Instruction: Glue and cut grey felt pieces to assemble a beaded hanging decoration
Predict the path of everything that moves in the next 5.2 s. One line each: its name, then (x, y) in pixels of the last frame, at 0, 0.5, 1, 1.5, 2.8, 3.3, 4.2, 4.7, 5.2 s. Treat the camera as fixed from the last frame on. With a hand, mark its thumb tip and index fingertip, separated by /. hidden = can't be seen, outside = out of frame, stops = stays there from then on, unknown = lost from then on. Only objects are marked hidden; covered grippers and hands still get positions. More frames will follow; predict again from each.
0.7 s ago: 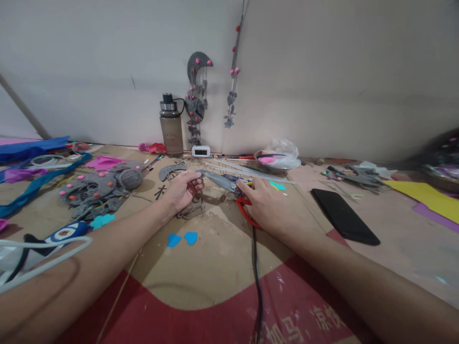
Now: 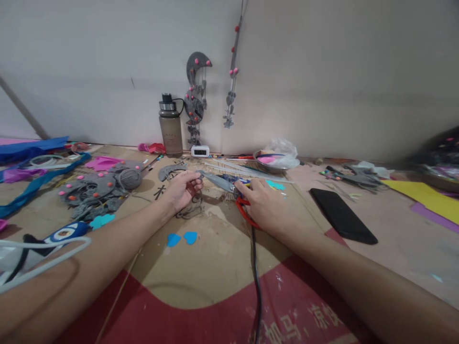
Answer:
left hand: (201, 176)/(194, 177) (200, 173)/(195, 174) (202, 173)/(201, 176) (202, 173)/(200, 178) (205, 175)/(201, 175) (207, 178)/(207, 177) (208, 179)/(206, 180) (207, 178)/(204, 181) (205, 178)/(204, 177)
right hand: (251, 197)/(238, 184) (252, 194)/(238, 180) (253, 191)/(240, 178) (254, 193)/(240, 181) (243, 192)/(238, 178) (252, 193)/(240, 180) (257, 194)/(241, 180) (249, 190)/(242, 177) (250, 194)/(242, 185)

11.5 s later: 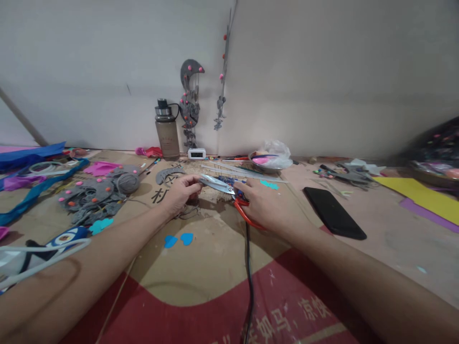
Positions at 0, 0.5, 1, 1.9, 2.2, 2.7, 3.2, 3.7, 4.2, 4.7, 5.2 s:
scissors with red and yellow handles: (235, 192) (235, 194) (235, 193) (245, 203) (239, 231) (241, 235) stops
small grey felt pieces on yarn: (202, 182) (201, 183) (202, 183) (195, 178) (195, 175) (208, 171) (209, 174) (210, 177) (212, 172) stops
left hand: (203, 187)/(205, 183) (203, 187)/(205, 184) (203, 186)/(203, 186) (199, 185)/(196, 185) (200, 175)/(197, 182) (210, 170)/(210, 175) (212, 173)/(209, 171) (211, 179)/(209, 171) (209, 170)/(207, 166) (213, 173)/(208, 166) (212, 170)/(208, 163)
right hand: (240, 198)/(235, 188) (240, 198)/(234, 190) (240, 198)/(235, 190) (252, 212)/(245, 205) (256, 246)/(241, 231) (210, 175)/(210, 175) (212, 178)/(212, 180) (211, 183)/(216, 185) (213, 170)/(219, 178) (212, 175)/(214, 177) (212, 169)/(218, 178)

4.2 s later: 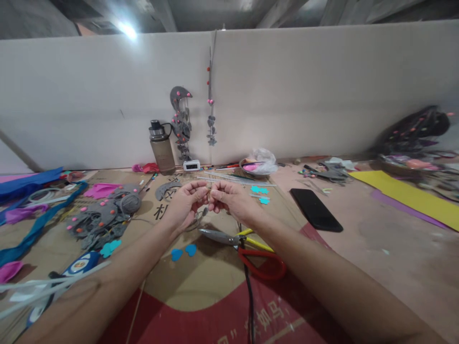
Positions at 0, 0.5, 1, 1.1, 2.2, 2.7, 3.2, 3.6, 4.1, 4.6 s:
small grey felt pieces on yarn: (209, 191) (208, 192) (208, 192) (206, 191) (209, 194) (208, 209) (208, 214) (216, 189) (226, 173) (212, 182)
left hand: (207, 189)/(204, 185) (210, 191)/(205, 185) (209, 191)/(204, 182) (206, 187)/(203, 182) (215, 197)/(211, 188) (205, 212)/(206, 210) (201, 223)/(200, 226) (197, 231)/(202, 233) (209, 200)/(204, 202) (214, 189)/(214, 187)
right hand: (210, 191)/(216, 196) (209, 194)/(211, 196) (209, 191)/(215, 197) (210, 190)/(215, 197) (210, 191)/(214, 199) (214, 208)/(215, 210) (213, 215)/(210, 214) (218, 192)/(216, 187) (228, 175)/(228, 169) (214, 185)/(219, 182)

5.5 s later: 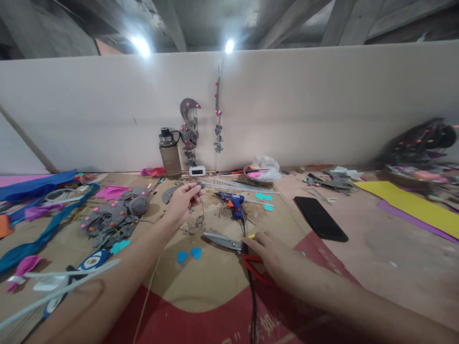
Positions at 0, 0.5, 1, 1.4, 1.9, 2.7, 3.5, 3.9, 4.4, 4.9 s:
scissors with red and yellow handles: (242, 248) (239, 222) (239, 216) (240, 218) (240, 218) (240, 219) (240, 214) stops
small grey felt pieces on yarn: (200, 186) (199, 191) (204, 197) (205, 199) (205, 198) (206, 199) (203, 196) (206, 197) stops
left hand: (203, 186)/(199, 189) (200, 192)/(199, 194) (206, 197)/(201, 199) (207, 199)/(199, 201) (207, 200)/(200, 201) (207, 200)/(201, 202) (205, 197)/(202, 197) (208, 200)/(205, 200) (213, 204)/(212, 203) (211, 201)/(209, 202)
right hand: (264, 259)/(242, 243) (245, 235)/(232, 213) (243, 221)/(235, 210) (243, 224)/(237, 213) (244, 222)/(236, 213) (245, 223)/(237, 214) (242, 220)/(236, 209) stops

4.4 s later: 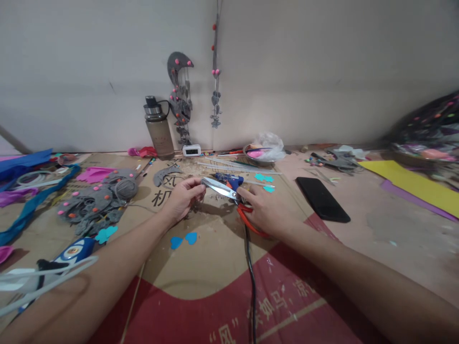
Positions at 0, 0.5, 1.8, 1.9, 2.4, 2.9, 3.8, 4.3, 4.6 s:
left hand: (207, 187)/(207, 186) (205, 184)/(204, 185) (206, 185)/(200, 175) (206, 185)/(201, 175) (199, 177)/(198, 181) (200, 177)/(198, 182) (204, 183)/(205, 179) stops

